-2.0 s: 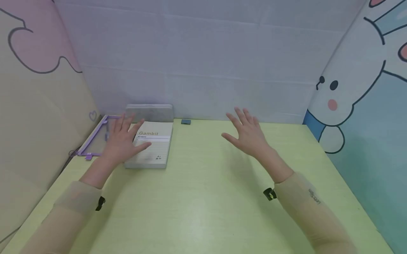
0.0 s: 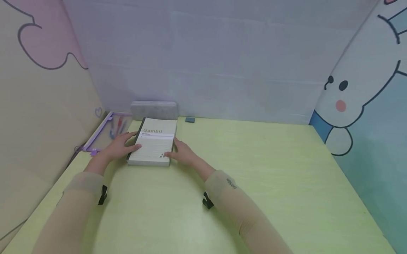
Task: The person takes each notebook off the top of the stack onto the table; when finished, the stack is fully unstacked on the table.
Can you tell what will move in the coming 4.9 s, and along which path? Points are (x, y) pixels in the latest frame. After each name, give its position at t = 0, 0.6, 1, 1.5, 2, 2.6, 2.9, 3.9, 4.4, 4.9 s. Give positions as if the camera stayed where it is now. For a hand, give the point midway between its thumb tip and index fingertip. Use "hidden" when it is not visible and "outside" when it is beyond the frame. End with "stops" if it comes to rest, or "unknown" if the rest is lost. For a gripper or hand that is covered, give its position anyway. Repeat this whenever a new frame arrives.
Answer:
beige Gambit notebook: (153, 140) (157, 134) (165, 131) (182, 129) (195, 132) (197, 141) (196, 143) stops
left hand: (137, 138) (139, 133) (148, 128) (165, 126) (179, 130) (182, 143) (182, 146) (166, 136) (147, 135) (141, 137)
right hand: (168, 144) (172, 140) (182, 134) (197, 132) (208, 135) (209, 144) (208, 147) (199, 140) (183, 140) (171, 145)

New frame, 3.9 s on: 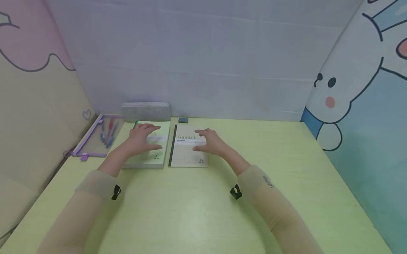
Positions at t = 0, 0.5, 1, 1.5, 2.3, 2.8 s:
green Gambit notebook: (148, 143) (148, 143) (148, 143) (148, 143) (149, 138) (157, 126)
left hand: (159, 137) (140, 136) (133, 139) (133, 142) (132, 133) (140, 119)
right hand: (193, 140) (177, 141) (165, 147) (161, 150) (163, 146) (172, 132)

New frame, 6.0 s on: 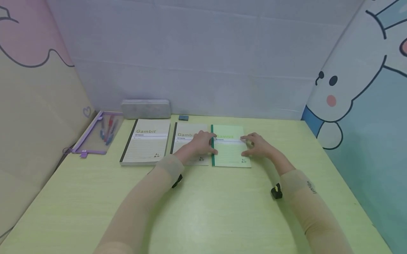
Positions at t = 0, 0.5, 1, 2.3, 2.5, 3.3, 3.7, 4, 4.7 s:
beige Gambit notebook: (147, 141) (147, 141) (147, 141) (147, 141) (147, 141) (147, 140) (147, 140) (147, 140) (154, 131)
left hand: (216, 144) (211, 136) (188, 130) (133, 136) (130, 138) (131, 142) (131, 142) (131, 143) (133, 130)
right hand: (240, 146) (237, 136) (220, 127) (167, 138) (162, 143) (159, 149) (160, 150) (160, 150) (168, 140)

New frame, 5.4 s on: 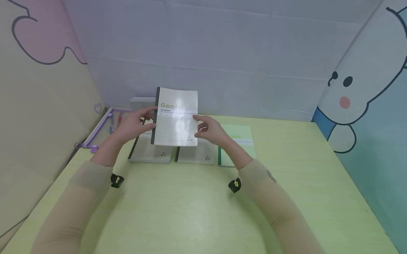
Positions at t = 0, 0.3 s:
beige Gambit notebook: (176, 116) (188, 113)
left hand: (155, 116) (168, 112)
right hand: (192, 125) (205, 122)

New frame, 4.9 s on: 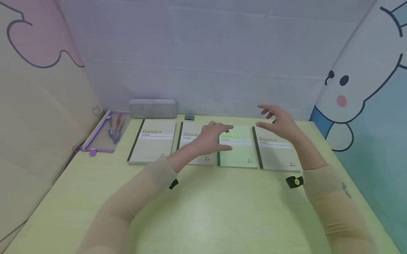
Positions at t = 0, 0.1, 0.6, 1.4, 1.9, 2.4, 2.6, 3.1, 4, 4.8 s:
left hand: (232, 138) (226, 137) (194, 132) (148, 133) (137, 133) (138, 136) (140, 138) (140, 137) (137, 131) (134, 138)
right hand: (256, 115) (252, 114) (224, 116) (184, 135) (168, 145) (164, 145) (166, 145) (166, 146) (167, 143) (168, 147)

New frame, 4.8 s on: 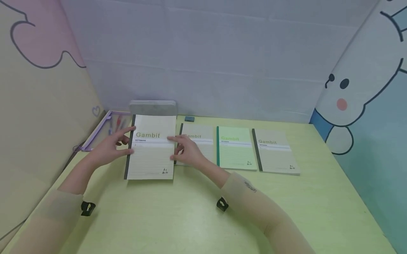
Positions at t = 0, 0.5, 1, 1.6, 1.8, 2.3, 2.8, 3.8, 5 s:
beige Gambit notebook: (151, 146) (146, 168) (140, 188) (136, 199) stops
left hand: (134, 139) (131, 156) (128, 176) (125, 189) (125, 190) (127, 178) (131, 151) (136, 141) (138, 142)
right hand: (167, 148) (164, 165) (161, 185) (157, 195) (157, 195) (159, 187) (164, 163) (163, 151) (165, 148)

